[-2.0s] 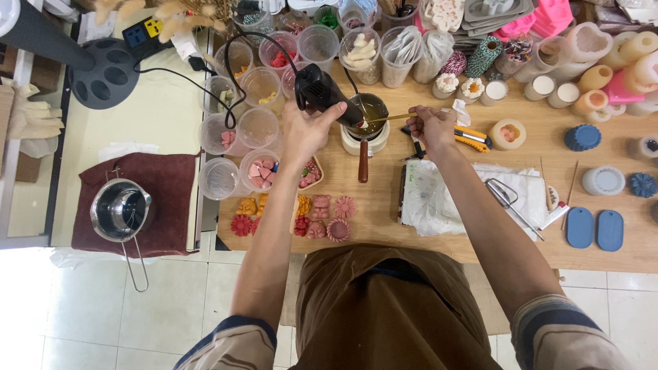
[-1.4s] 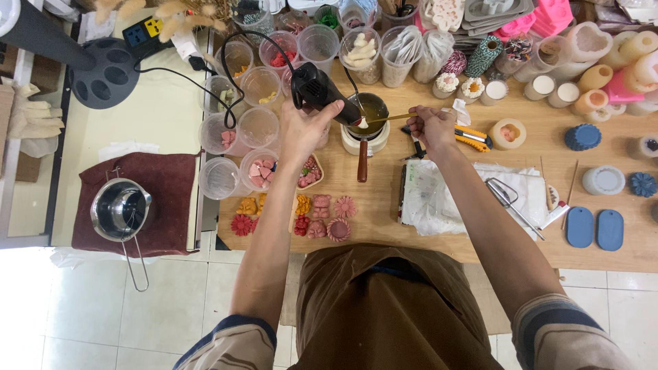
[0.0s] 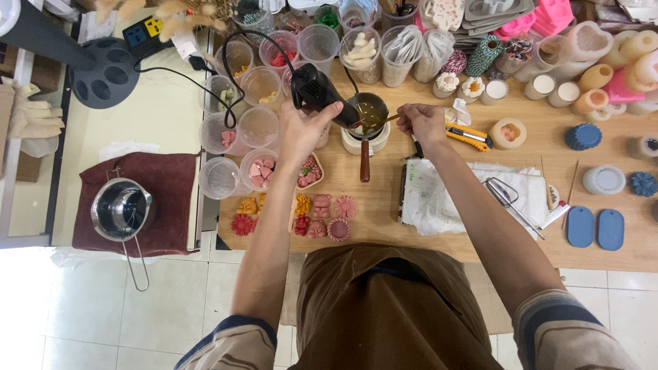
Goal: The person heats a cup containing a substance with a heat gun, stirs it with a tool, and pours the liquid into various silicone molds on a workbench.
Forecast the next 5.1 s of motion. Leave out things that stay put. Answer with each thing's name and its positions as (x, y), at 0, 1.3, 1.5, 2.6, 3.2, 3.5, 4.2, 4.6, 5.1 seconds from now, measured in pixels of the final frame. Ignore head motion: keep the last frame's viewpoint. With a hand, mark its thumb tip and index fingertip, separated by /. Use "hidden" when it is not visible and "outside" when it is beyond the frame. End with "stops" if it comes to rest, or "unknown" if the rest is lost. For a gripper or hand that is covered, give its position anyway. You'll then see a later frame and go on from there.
gold stirring spoon: (385, 120) (391, 115) (391, 115) (388, 119) (390, 116) (391, 115) (389, 107) (386, 118) (391, 113)
right hand: (406, 105)/(398, 113) (423, 104)/(414, 110) (423, 105)/(414, 110) (410, 102)/(402, 110) (418, 105)/(409, 109) (420, 103)/(411, 108) (419, 98)/(410, 102) (404, 104)/(398, 111) (424, 102)/(414, 107)

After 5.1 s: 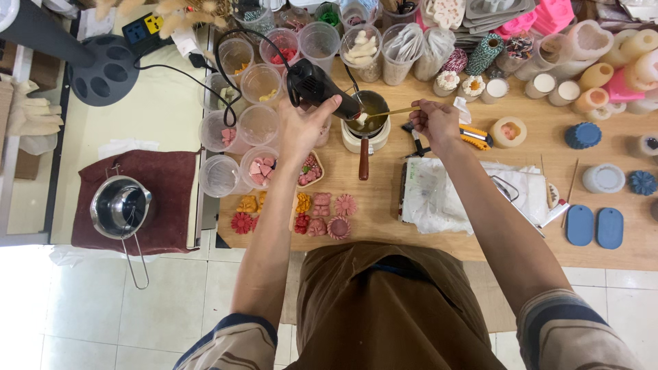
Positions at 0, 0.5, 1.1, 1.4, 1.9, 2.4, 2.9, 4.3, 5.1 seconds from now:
right hand: (425, 101)/(415, 106) (427, 99)/(418, 104) (424, 96)/(415, 101) (407, 92)/(403, 94) (406, 98)/(401, 104) (406, 99)/(400, 103) (404, 93)/(400, 100) (424, 104)/(416, 104) (407, 104)/(399, 108)

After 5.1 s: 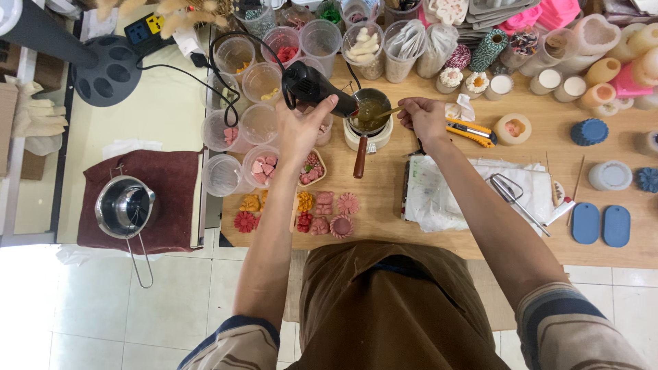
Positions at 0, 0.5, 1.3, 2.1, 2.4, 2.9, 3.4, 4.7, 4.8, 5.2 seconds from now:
right hand: (407, 102)/(400, 105) (410, 102)/(402, 104) (405, 105)/(397, 105) (404, 106)/(396, 106) (405, 105)/(396, 105) (403, 98)/(395, 101) (402, 101)/(394, 104) (413, 91)/(407, 93) (408, 95)/(402, 97) (399, 100)/(393, 102)

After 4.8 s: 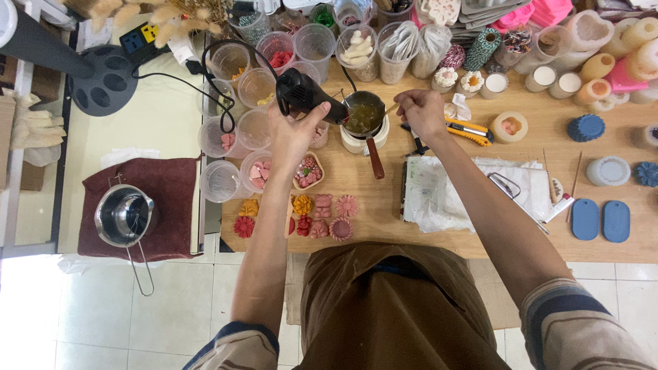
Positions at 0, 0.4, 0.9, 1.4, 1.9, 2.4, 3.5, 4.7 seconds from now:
black heat gun: (308, 95) (306, 98) (309, 99) (309, 102) (286, 99) (92, 66) (148, 120) (149, 120)
gold stirring spoon: (388, 111) (381, 114) (378, 109) (376, 111) (373, 114) hidden (369, 109) (383, 112)
left hand: (326, 105)/(313, 97) (323, 106)/(309, 96) (326, 108)/(315, 99) (325, 117)/(321, 111) (293, 108)/(300, 99) (79, 53)/(75, 63) (179, 115)/(158, 111) (354, 166)/(348, 160)
right hand: (404, 95)/(398, 98) (395, 101)/(389, 103) (399, 98)/(394, 100) (325, 114)/(327, 71) (282, 114)/(287, 74) (332, 110)/(335, 89) (390, 99)/(389, 98) (446, 81)/(445, 77)

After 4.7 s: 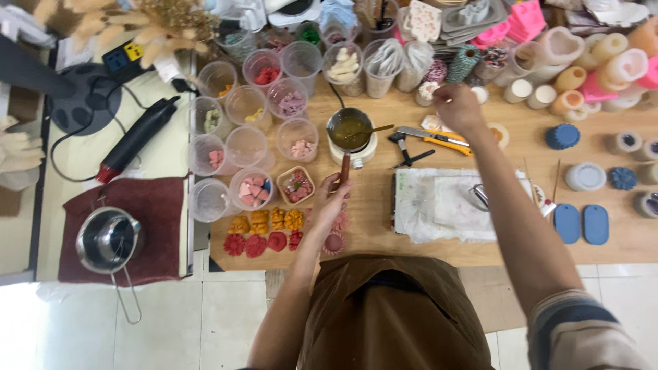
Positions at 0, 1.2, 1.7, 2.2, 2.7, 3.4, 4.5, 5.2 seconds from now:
gold stirring spoon: (376, 129) (320, 123) (331, 129) (339, 132) (348, 143) (360, 146) (377, 167) (386, 175)
small saucepan with wooden handle: (350, 131) (290, 125) (302, 128) (310, 131) (320, 138) (347, 145) (361, 172) (371, 178)
crumpled white tissue: (434, 122) (350, 135) (364, 165) (383, 141) (386, 143) (392, 147) stops
left hand: (350, 182)/(342, 176) (291, 174)/(300, 175) (300, 178)/(309, 179) (307, 178)/(315, 179) (315, 182)/(323, 182) (336, 193)/(343, 192) (337, 220)/(345, 224) (345, 226)/(351, 226)
right hand: (435, 99)/(434, 95) (364, 140)/(361, 133) (376, 165)/(375, 163) (383, 154)/(383, 155) (379, 136)/(378, 132) (381, 141)/(380, 131) (398, 162)/(395, 157) (408, 168)/(403, 161)

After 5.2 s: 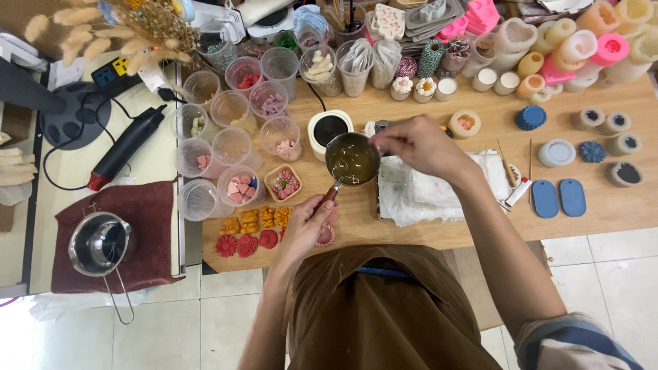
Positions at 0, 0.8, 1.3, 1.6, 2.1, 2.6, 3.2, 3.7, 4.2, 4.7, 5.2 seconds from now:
gold stirring spoon: (365, 152) (372, 165) (390, 158) (377, 144) (369, 134) (373, 133) (369, 129) (353, 118) (358, 122) (380, 118) (409, 115)
small saucepan with wooden handle: (353, 159) (356, 159) (363, 161) (353, 157) (344, 150) (348, 148) (343, 143) (330, 134) (334, 138) (354, 134) (383, 127)
metal whisk beater: (464, 178) (464, 178) (464, 178) (464, 178) (467, 186) (497, 166) (476, 123) (474, 126) (472, 111) (484, 121) (485, 123)
left hand: (330, 203)/(337, 205) (330, 205)/(337, 204) (335, 207)/(342, 209) (329, 204)/(337, 205) (323, 200)/(330, 199) (326, 197)/(334, 197) (323, 193)/(331, 192) (313, 185)/(320, 185) (318, 185)/(324, 185) (333, 183)/(341, 182) (360, 171)/(366, 174)
right hand: (383, 139)/(378, 134) (390, 153)/(382, 149) (404, 146)/(401, 131) (485, 159)/(495, 146) (483, 208)/(488, 203) (507, 202)/(509, 201) (485, 149)/(492, 145) (483, 145)/(491, 143) (481, 102)/(484, 104) (535, 103)/(517, 113) (521, 125)/(517, 127)

